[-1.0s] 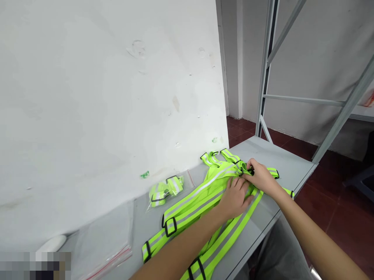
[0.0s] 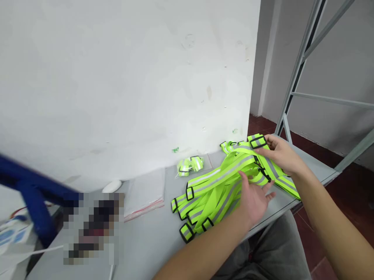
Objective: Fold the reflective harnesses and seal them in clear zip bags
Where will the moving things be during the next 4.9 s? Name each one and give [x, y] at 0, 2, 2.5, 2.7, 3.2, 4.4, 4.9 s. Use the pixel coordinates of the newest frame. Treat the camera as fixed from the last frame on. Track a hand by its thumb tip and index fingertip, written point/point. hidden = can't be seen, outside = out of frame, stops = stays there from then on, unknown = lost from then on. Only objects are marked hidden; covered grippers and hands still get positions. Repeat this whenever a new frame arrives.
neon green reflective harness: [245, 161] [216, 180] [216, 181] [223, 179] [225, 176] [220, 184] [221, 180]
left hand: [237, 171]/[261, 167] [131, 209]/[132, 207] [133, 206]/[142, 208] [141, 205]/[134, 205] [236, 171]/[226, 150] [211, 182]/[222, 179] [218, 194]/[209, 157]
right hand: [253, 150]/[255, 145] [233, 164]/[235, 158] [230, 167]/[233, 162] [232, 166]/[235, 163] [229, 167]/[234, 164] [236, 185]/[226, 175] [236, 181]/[224, 172]

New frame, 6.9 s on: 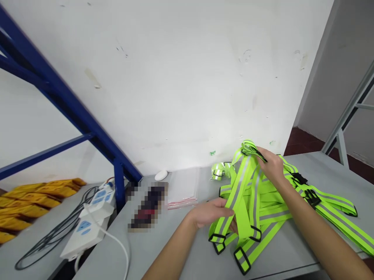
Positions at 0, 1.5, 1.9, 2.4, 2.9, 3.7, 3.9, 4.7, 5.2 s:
neon green reflective harness: [247, 183] [229, 189] [233, 188] [228, 189] [231, 191] [243, 184] [245, 185] [242, 185] [247, 180]
left hand: [237, 213]/[241, 219] [233, 182]/[238, 176] [235, 182]/[240, 183] [234, 192]/[242, 182] [231, 178]/[237, 175] [244, 186]/[236, 178] [240, 186]/[236, 177] [229, 177]/[233, 177] [247, 190]/[236, 177]
right hand: [258, 155]/[255, 148] [239, 186]/[225, 177] [234, 181]/[232, 168] [236, 174]/[231, 174] [240, 180]/[232, 183] [245, 174]/[241, 170] [246, 170]/[242, 171] [245, 169]/[240, 172] [248, 165]/[242, 167]

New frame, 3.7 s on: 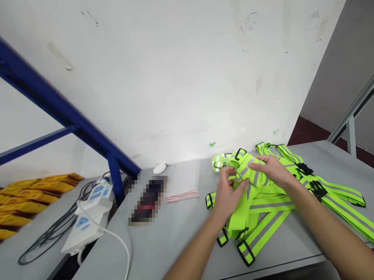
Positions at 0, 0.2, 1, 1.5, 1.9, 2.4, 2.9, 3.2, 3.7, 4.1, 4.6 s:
neon green reflective harness: [247, 177] [249, 178] [245, 178] [250, 173] [252, 163] [257, 158] [257, 157] [259, 155] [248, 148] [263, 149] [263, 154]
left hand: [247, 180]/[238, 171] [243, 180]/[239, 170] [231, 171]/[235, 169] [251, 184]/[239, 170] [233, 181]/[236, 171] [224, 173]/[237, 191] [233, 173]/[224, 171] [267, 196]/[250, 174] [240, 178]/[233, 166] [222, 179]/[227, 161] [253, 192]/[248, 176]
right hand: [248, 167]/[244, 163] [250, 163]/[244, 163] [248, 162]/[242, 165] [252, 157]/[245, 159] [256, 154]/[250, 153] [264, 146]/[263, 146] [265, 144]/[263, 146] [266, 141]/[262, 144] [254, 136]/[249, 138] [273, 137]/[273, 137] [269, 142]/[269, 143]

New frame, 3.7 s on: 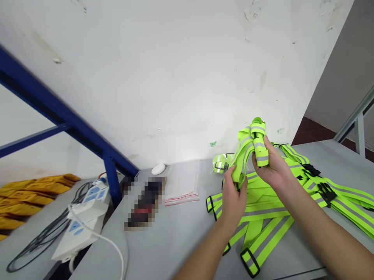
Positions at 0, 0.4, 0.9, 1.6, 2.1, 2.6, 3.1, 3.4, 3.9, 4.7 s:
neon green reflective harness: [252, 148] [268, 149] [268, 154] [277, 150] [266, 159] [258, 180] [237, 190] [233, 190] [235, 189] [231, 183]
left hand: [243, 180]/[236, 167] [224, 180]/[229, 162] [257, 195]/[252, 177] [247, 181]/[242, 171] [262, 202]/[237, 158] [261, 199]/[264, 185] [248, 191]/[250, 188] [250, 197]/[248, 188] [238, 181]/[242, 179] [227, 179]/[233, 170]
right hand: [259, 134]/[253, 137] [279, 136]/[278, 136] [274, 141]/[274, 142] [288, 137]/[288, 142] [270, 145]/[264, 147] [261, 163]/[257, 156] [242, 180]/[231, 177] [244, 188]/[230, 187] [249, 183]/[239, 179] [250, 183]/[236, 183]

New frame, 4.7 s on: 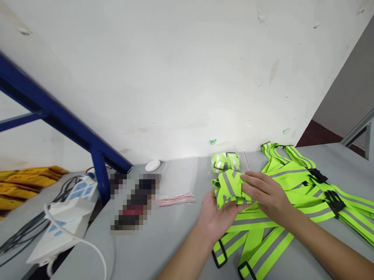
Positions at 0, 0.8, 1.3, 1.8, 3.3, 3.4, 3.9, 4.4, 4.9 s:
neon green reflective harness: [233, 188] [241, 187] [242, 188] [251, 180] [225, 213] [225, 212] [228, 205] [230, 200] [230, 200]
clear zip bag: [178, 182] [178, 182] [178, 182] [178, 182] [216, 174] [217, 173] [212, 173] [210, 172] [200, 170]
left hand: [227, 183]/[235, 174] [242, 191]/[243, 186] [238, 188]/[231, 177] [216, 180]/[214, 163] [214, 191]/[218, 193] [212, 192]/[218, 193] [210, 190]/[217, 187] [215, 191]/[219, 189] [221, 193]/[225, 192]
right hand: [254, 190]/[239, 190] [244, 193]/[242, 169] [247, 195]/[240, 198] [254, 190]/[252, 174] [244, 220]/[226, 223] [245, 218]/[227, 221] [247, 209]/[228, 211] [252, 206]/[230, 207] [244, 207]/[226, 204]

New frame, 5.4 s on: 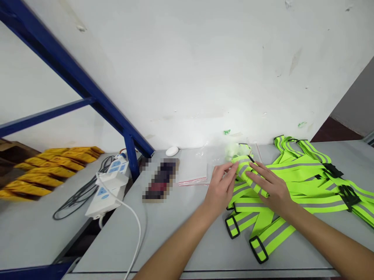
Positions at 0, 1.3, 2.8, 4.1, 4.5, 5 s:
neon green reflective harness: [248, 176] [242, 194] [246, 177] [239, 174] [239, 170] [243, 173]
clear zip bag: [225, 157] [228, 166] [232, 155] [231, 158] [234, 158] [240, 163]
left hand: [233, 176]/[242, 163] [230, 189]/[239, 165] [231, 177]/[230, 184] [238, 169]/[245, 174] [244, 176]/[245, 183] [247, 179]/[254, 175]
right hand: [263, 182]/[245, 172] [260, 201]/[241, 199] [263, 184]/[244, 179] [245, 191]/[236, 183] [242, 193]/[238, 189] [252, 186]/[250, 177]

